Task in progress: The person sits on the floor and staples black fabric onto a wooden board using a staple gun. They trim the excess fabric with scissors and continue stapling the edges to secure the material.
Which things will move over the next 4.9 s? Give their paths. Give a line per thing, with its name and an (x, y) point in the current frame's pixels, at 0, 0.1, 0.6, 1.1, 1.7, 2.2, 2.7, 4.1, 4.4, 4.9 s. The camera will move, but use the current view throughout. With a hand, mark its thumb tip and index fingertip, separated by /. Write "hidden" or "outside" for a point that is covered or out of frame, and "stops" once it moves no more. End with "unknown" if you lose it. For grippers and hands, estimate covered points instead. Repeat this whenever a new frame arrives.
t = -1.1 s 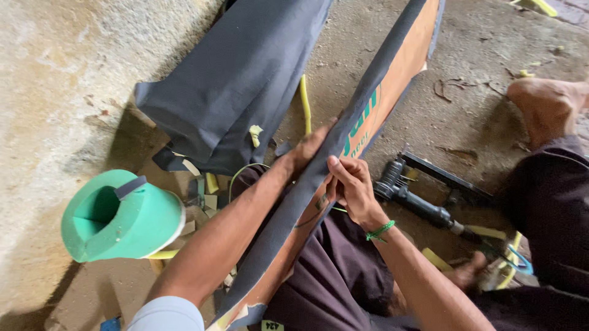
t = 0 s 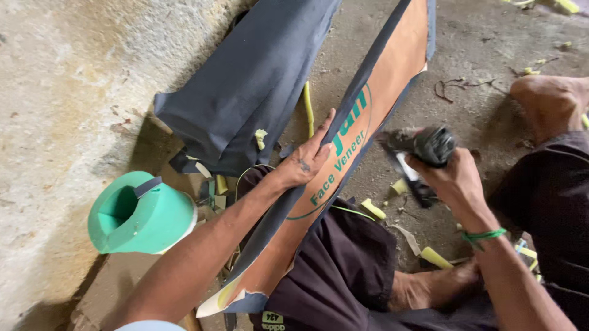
wooden board covered in black fabric: (342, 147) (343, 148) (341, 146) (340, 147) (335, 143) (343, 129) (349, 139) (360, 137) (354, 133) (360, 125)
black pneumatic staple gun: (423, 161) (411, 151) (393, 147) (386, 153) (368, 176) (418, 213) stops
left hand: (332, 149)/(332, 110) (332, 149)/(333, 110) (336, 149)/(336, 109) (334, 151)/(334, 107) (333, 165)/(332, 104) (339, 138)/(351, 82) (362, 115)/(365, 94) (331, 149)/(347, 137) (332, 128)/(343, 122) (331, 140)/(337, 111)
right hand: (410, 169)/(414, 152) (402, 160)/(406, 140) (384, 155)/(388, 139) (379, 162)/(388, 146) (366, 188)/(373, 172) (365, 219)/(372, 201) (323, 172)/(325, 192) (336, 159)/(336, 176) (337, 160)/(332, 174) (327, 156)/(321, 170)

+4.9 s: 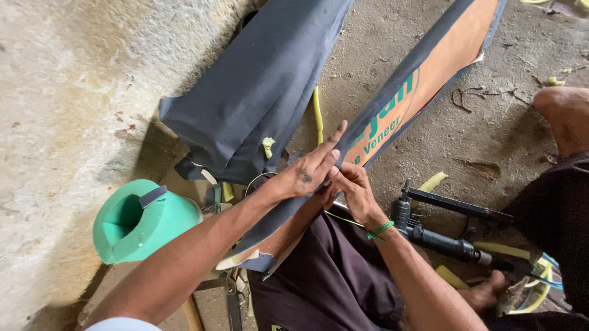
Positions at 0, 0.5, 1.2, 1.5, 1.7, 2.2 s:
black pneumatic staple gun: (440, 230) (437, 223) (408, 197) (396, 197) (390, 207) (424, 223)
left hand: (336, 150)/(341, 119) (336, 156)/(339, 116) (340, 162)/(345, 119) (345, 163)/(346, 120) (349, 170)/(345, 119) (342, 177)/(348, 118)
right hand: (331, 167)/(325, 180) (414, 234)/(411, 211) (391, 186)/(403, 175) (384, 189)/(395, 178) (374, 200)/(385, 184) (396, 215)/(403, 191)

